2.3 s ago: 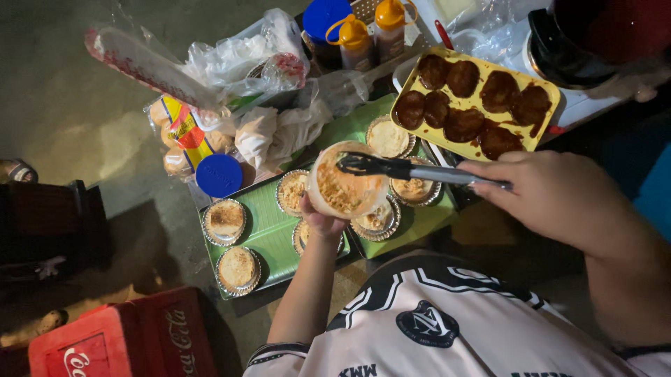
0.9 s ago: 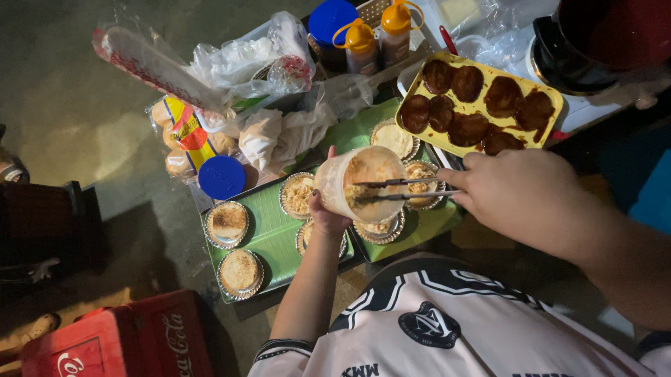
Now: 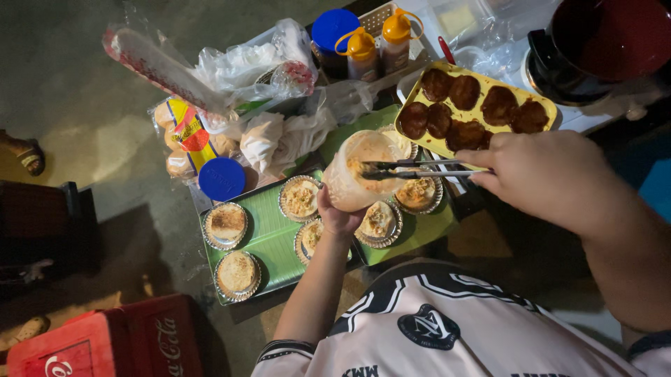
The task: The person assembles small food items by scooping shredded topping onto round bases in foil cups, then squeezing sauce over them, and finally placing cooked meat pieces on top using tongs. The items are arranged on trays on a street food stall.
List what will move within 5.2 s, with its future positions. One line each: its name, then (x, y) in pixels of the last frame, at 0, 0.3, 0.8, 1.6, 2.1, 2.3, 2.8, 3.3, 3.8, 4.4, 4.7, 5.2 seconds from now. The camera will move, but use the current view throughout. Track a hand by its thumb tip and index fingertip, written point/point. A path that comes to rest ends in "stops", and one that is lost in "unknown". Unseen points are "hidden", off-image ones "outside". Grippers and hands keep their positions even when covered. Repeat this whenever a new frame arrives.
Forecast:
translucent plastic tub of shredded topping: (362, 171) (361, 169) (369, 174) (337, 191) (314, 217) (311, 218) (307, 225) stops
metal tongs with black tips: (435, 169) (436, 161) (444, 157) (450, 138) (428, 160) (428, 160) (426, 164) (427, 158) (428, 151) (430, 173) (429, 154) (427, 150)
left hand: (321, 186)/(341, 156) (322, 186)/(337, 153) (323, 187)/(340, 152) (298, 212)/(322, 186) (273, 241)/(298, 204) (271, 243)/(295, 206) (266, 250)/(290, 215) (268, 246)/(293, 212) stops
right hand: (478, 183)/(466, 159) (482, 175)/(472, 153) (481, 169)/(470, 145) (486, 149)/(481, 131) (455, 177)/(457, 150) (459, 184)/(458, 159) (458, 189)/(454, 167) (463, 192)/(450, 165) (463, 184)/(451, 155) (468, 184)/(452, 166) (461, 181)/(449, 154) (462, 173)/(446, 150)

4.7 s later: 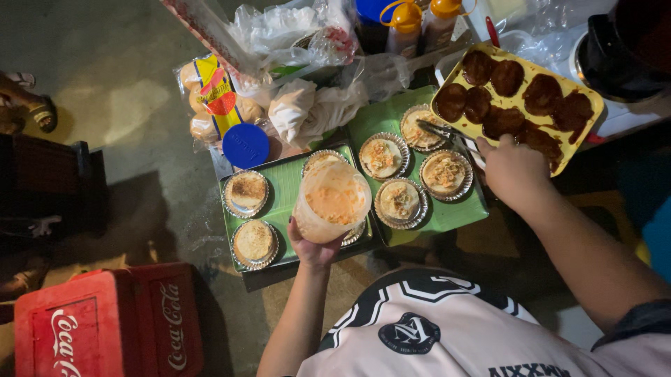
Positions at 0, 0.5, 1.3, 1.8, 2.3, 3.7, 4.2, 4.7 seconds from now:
translucent plastic tub of shredded topping: (331, 200) (333, 203) (321, 211) (298, 242) (236, 254) (220, 222) (219, 202) (208, 235)
metal tongs with black tips: (461, 139) (460, 135) (469, 146) (385, 223) (222, 251) (257, 224) (260, 172) (290, 186)
left hand: (290, 220)/(316, 188) (291, 222)/(318, 190) (281, 240)/(303, 200) (249, 267)/(267, 212) (177, 256)/(219, 207) (168, 243)/(196, 197) (180, 226)/(207, 197) (170, 264)/(197, 229)
right hand: (492, 170)/(483, 141) (494, 161)/(479, 137) (507, 169)/(500, 148) (440, 232)/(416, 199) (243, 245)/(250, 232) (290, 239)/(281, 213) (293, 184)/(288, 164) (313, 197)/(306, 178)

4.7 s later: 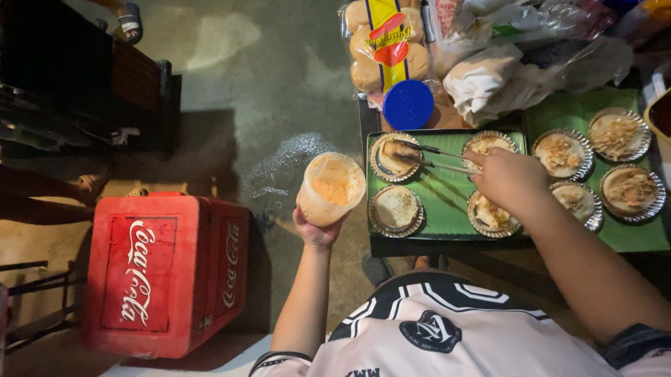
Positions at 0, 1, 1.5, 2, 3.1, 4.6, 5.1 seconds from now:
translucent plastic tub of shredded topping: (331, 188) (327, 193) (328, 195) (335, 195) (360, 206) (323, 207) (321, 209)
metal tongs with black tips: (446, 160) (451, 174) (448, 166) (449, 167) (428, 205) (438, 213) (441, 218)
left hand: (295, 207)/(316, 179) (289, 212)/(311, 182) (289, 214)/(312, 184) (295, 213)/(320, 181) (315, 203)/(346, 162) (282, 222)/(305, 193) (280, 223)/(303, 195)
right hand: (475, 179)/(466, 155) (480, 195)/(471, 173) (475, 186)/(469, 166) (487, 199)/(479, 171) (481, 227)/(463, 197) (473, 232)/(461, 213) (475, 239)/(466, 216)

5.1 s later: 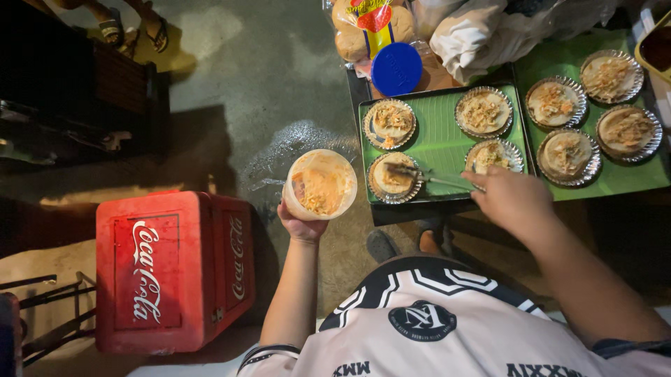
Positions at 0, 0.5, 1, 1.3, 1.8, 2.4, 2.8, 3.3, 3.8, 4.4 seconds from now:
translucent plastic tub of shredded topping: (320, 185) (325, 185) (344, 190) (345, 190) (332, 184) (329, 187) (328, 187) (325, 188) (329, 188) (333, 186)
metal tongs with black tips: (440, 179) (452, 182) (403, 195) (407, 191) (462, 171) (446, 177) (437, 185) (451, 187) (442, 193) (449, 183)
left hand: (280, 202)/(301, 173) (284, 202)/(307, 170) (302, 192)/(324, 147) (304, 191)/(326, 148) (292, 197)/(311, 158) (288, 201)/(307, 161) (287, 201)/(307, 162) (284, 202)/(305, 163) (289, 202)/(309, 163) (291, 200)/(314, 161)
right hand: (475, 195)/(465, 175) (496, 202)/(483, 177) (447, 212)/(429, 182) (454, 209)/(436, 183) (506, 194)/(492, 168) (479, 199)/(470, 177) (470, 206)/(462, 184) (490, 207)/(479, 183) (479, 210)/(468, 188) (485, 209)/(480, 182)

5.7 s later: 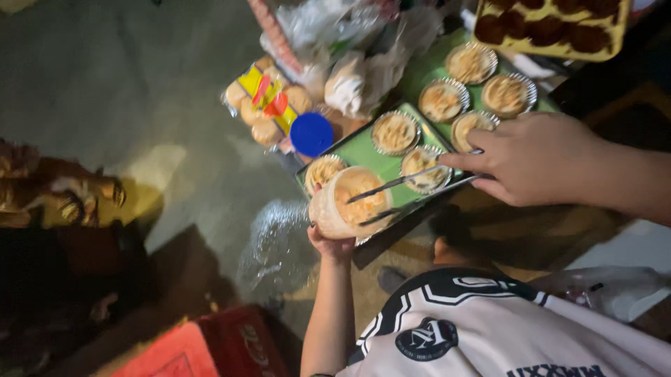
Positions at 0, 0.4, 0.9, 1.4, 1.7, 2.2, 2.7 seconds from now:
translucent plastic tub of shredded topping: (351, 203) (394, 160) (472, 75) (486, 51) (474, 59) (433, 106) (437, 110)
metal tongs with black tips: (419, 186) (492, 130) outside outside outside outside outside
left hand: (313, 227)/(320, 183) (356, 176)/(365, 138) (448, 77)/(446, 50) (467, 47)/(461, 23) (460, 55)/(457, 33) (419, 113)/(415, 91) (420, 122)/(421, 94)
right hand: (481, 183)/(443, 160) (556, 127)/(517, 101) outside outside outside outside outside

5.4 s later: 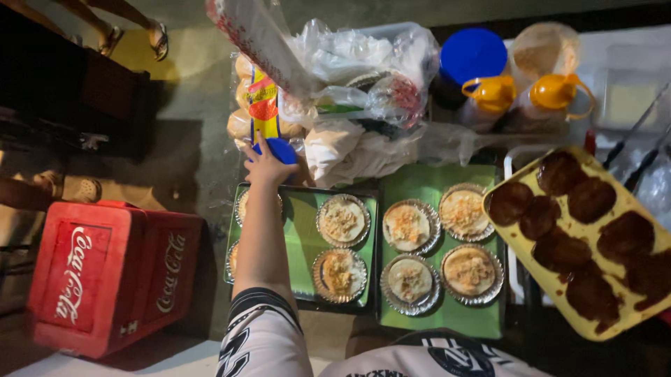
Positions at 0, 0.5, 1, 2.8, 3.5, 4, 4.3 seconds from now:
metal tongs with black tips: (642, 141) (642, 141) (642, 141) hidden (615, 288) (608, 180) (609, 172)
round blue lid: (276, 155) (352, 49) (541, 39) (539, 47) stops
yellow tray of sauced meat patties: (587, 241) (587, 241) (587, 241) (531, 240) (514, 234) (536, 240) (532, 240)
left hand: (299, 170)/(255, 130) (392, 104)/(338, 46) (560, 74)/(559, 6) (464, 180)/(470, 189) (462, 167)/(465, 170) (489, 179)/(484, 159) (465, 209)/(466, 175)

